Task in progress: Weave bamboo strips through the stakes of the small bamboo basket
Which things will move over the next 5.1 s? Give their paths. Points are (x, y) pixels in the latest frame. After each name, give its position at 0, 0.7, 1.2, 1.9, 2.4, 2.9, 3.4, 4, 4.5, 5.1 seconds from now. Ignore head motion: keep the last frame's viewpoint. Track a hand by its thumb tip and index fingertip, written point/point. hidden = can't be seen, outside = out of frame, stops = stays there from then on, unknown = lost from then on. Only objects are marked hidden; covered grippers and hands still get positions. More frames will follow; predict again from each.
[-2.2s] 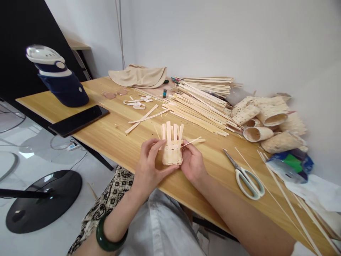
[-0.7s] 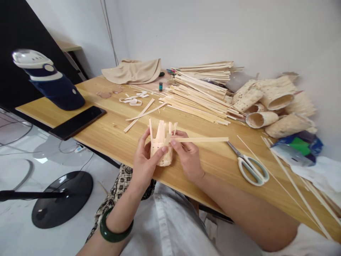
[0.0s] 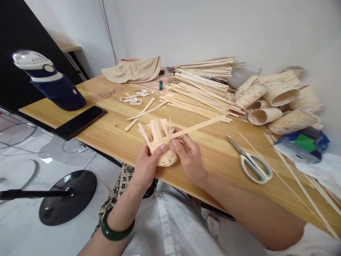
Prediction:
small unfinished bamboo basket: (163, 148) (164, 148) (162, 151) (164, 154) (161, 150) (160, 154) (161, 155) (162, 156) (159, 154) (159, 149)
flat bamboo weaving strip: (192, 129) (185, 125) (195, 125) (199, 125) (192, 115) (210, 131) (197, 141) (198, 128) (186, 124) (185, 130)
left hand: (167, 143)/(163, 133) (161, 139)/(160, 132) (161, 141)/(168, 135) (164, 142)/(172, 142) (168, 144)/(171, 138) (167, 151)/(172, 145) (173, 156)/(174, 144) (169, 154)/(172, 148) (160, 148)/(164, 147) (168, 152)/(158, 137)
right hand: (170, 141)/(169, 139) (170, 139)/(167, 138) (167, 140)/(172, 141) (169, 140)/(161, 134) (169, 142)/(175, 119) (161, 150)/(158, 127) (162, 150)/(163, 127) (158, 151)/(161, 128) (172, 142)/(172, 136) (172, 158)/(164, 142)

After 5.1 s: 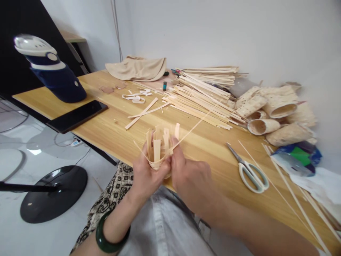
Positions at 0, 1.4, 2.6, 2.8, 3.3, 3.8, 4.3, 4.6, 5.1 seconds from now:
small unfinished bamboo basket: (160, 151) (165, 157) (160, 155) (160, 155) (158, 153) (158, 146) (163, 136) (167, 138) (167, 140)
flat bamboo weaving strip: (188, 134) (193, 114) (193, 127) (192, 127) (172, 139) (169, 139) (176, 133) (181, 134) (180, 137)
left hand: (169, 154)/(160, 138) (168, 152)/(169, 152) (167, 150)/(168, 147) (168, 150)/(167, 146) (166, 147)/(163, 142) (165, 141)/(156, 127) (169, 137)/(151, 115) (172, 139)/(157, 119) (171, 139)/(159, 115)
right hand: (173, 161)/(166, 144) (166, 150)/(172, 150) (172, 148)/(171, 148) (173, 148)/(172, 152) (178, 140)/(178, 138) (171, 139)/(175, 139) (175, 133)/(178, 136) (177, 134)/(179, 136) (183, 138)/(181, 142)

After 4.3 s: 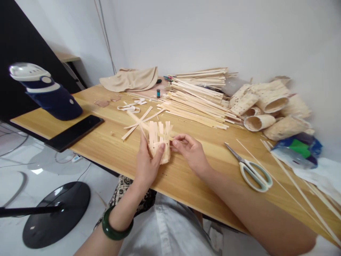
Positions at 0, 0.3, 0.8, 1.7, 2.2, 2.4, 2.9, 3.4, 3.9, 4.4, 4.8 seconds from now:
small unfinished bamboo basket: (159, 144) (163, 145) (164, 148) (159, 151) (165, 158) (163, 163) (166, 175) (168, 173) (164, 165) (161, 163) (161, 163)
flat bamboo weaving strip: (172, 139) (176, 140) (177, 143) (189, 172) (176, 148) (173, 151) (174, 157) (177, 157) (176, 155) (172, 154) (171, 153)
left hand: (165, 144)/(146, 124) (168, 146)/(152, 127) (168, 146)/(153, 124) (156, 140)/(147, 144) (160, 151)/(142, 140) (165, 164)/(122, 140) (173, 204)/(151, 140) (171, 198)/(158, 152) (163, 181)/(159, 152) (159, 180)/(155, 153) (166, 181)/(155, 151)
right hand: (171, 140)/(175, 142) (172, 141)/(175, 142) (180, 144)/(178, 147) (170, 147)/(174, 158) (178, 151)/(177, 156) (176, 154)/(177, 161) (176, 160)/(178, 167) (179, 159)/(179, 166) (177, 156)/(177, 163) (174, 155)/(172, 160) (174, 153)/(172, 157)

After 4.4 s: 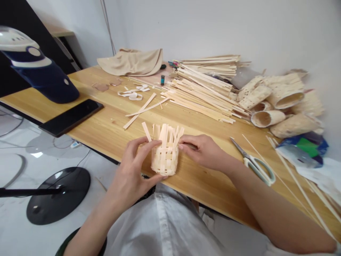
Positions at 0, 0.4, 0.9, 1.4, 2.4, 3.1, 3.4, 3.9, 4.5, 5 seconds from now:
small unfinished bamboo basket: (165, 154) (165, 154) (165, 154) (166, 156) (170, 148) (172, 125) (172, 122) (170, 128) (169, 130) (171, 131)
flat bamboo weaving strip: (177, 146) (176, 144) (172, 145) (169, 147) (199, 136) (142, 133) (191, 112) (187, 131) (190, 128) (193, 120)
left hand: (163, 171)/(160, 144) (170, 173)/(160, 142) (169, 171)/(160, 143) (169, 172)/(163, 146) (173, 167)/(163, 135) (157, 143)/(163, 143) (179, 121)/(180, 120) (178, 134)/(174, 123) (173, 131)/(165, 114) (175, 132)/(168, 119)
right hand: (180, 148)/(177, 152) (180, 146)/(177, 149) (173, 145)/(174, 141) (171, 149)/(170, 149) (171, 163)/(166, 137) (175, 149)/(180, 128) (177, 144)/(182, 125) (189, 130)/(181, 129) (189, 129)/(183, 131) (191, 123)/(188, 136)

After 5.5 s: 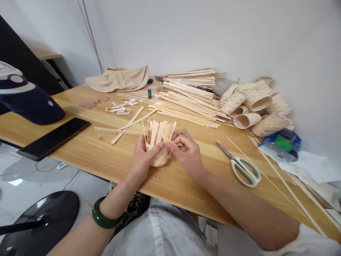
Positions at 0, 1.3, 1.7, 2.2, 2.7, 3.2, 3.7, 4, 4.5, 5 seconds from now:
small unfinished bamboo basket: (159, 146) (157, 145) (157, 146) (156, 147) (155, 147) (156, 148) (156, 150) (155, 148) (152, 148) (151, 150)
flat bamboo weaving strip: (172, 141) (170, 140) (170, 135) (169, 137) (168, 136) (163, 140) (152, 142) (146, 143) (139, 145) (135, 145)
left hand: (164, 142)/(153, 136) (164, 144)/(150, 136) (162, 142)/(150, 137) (159, 140)/(151, 136) (160, 139)/(151, 138) (159, 141)/(153, 138) (154, 144)/(157, 138) (159, 141)/(155, 136) (150, 138)/(159, 137) (151, 143)/(158, 138)
right hand: (166, 142)/(171, 151) (166, 140)/(175, 150) (169, 138)/(170, 136) (170, 139)/(167, 136) (169, 138)/(165, 140) (168, 145)/(158, 146) (167, 147)/(154, 148) (168, 146)/(158, 143) (159, 153)/(159, 140) (156, 158)/(157, 148)

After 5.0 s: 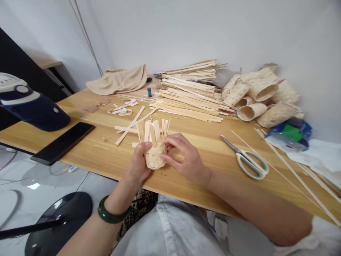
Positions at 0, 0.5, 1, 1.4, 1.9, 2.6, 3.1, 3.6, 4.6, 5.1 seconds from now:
small unfinished bamboo basket: (155, 149) (158, 151) (153, 149) (153, 150) (159, 146) (164, 146) stops
flat bamboo weaving strip: (139, 145) (152, 147) (150, 146) (150, 147) (148, 146) (161, 144) (162, 146) (164, 143) (165, 142) (164, 140)
left hand: (154, 141)/(161, 136) (152, 142)/(163, 135) (148, 138)/(157, 129) (149, 139)/(158, 132) (161, 141)/(158, 129) (161, 141)/(161, 133) (161, 139)/(150, 130) (161, 139)/(166, 136) (167, 144)/(165, 142) (164, 143)/(166, 145)
right hand: (160, 156)/(160, 146) (167, 142)/(167, 143) (167, 146)/(159, 140) (166, 148)/(163, 146) (168, 147)/(165, 141) (167, 144)/(166, 145) (163, 145)/(167, 148) (168, 144)/(170, 147) (168, 143)/(170, 146) (170, 141)/(172, 145)

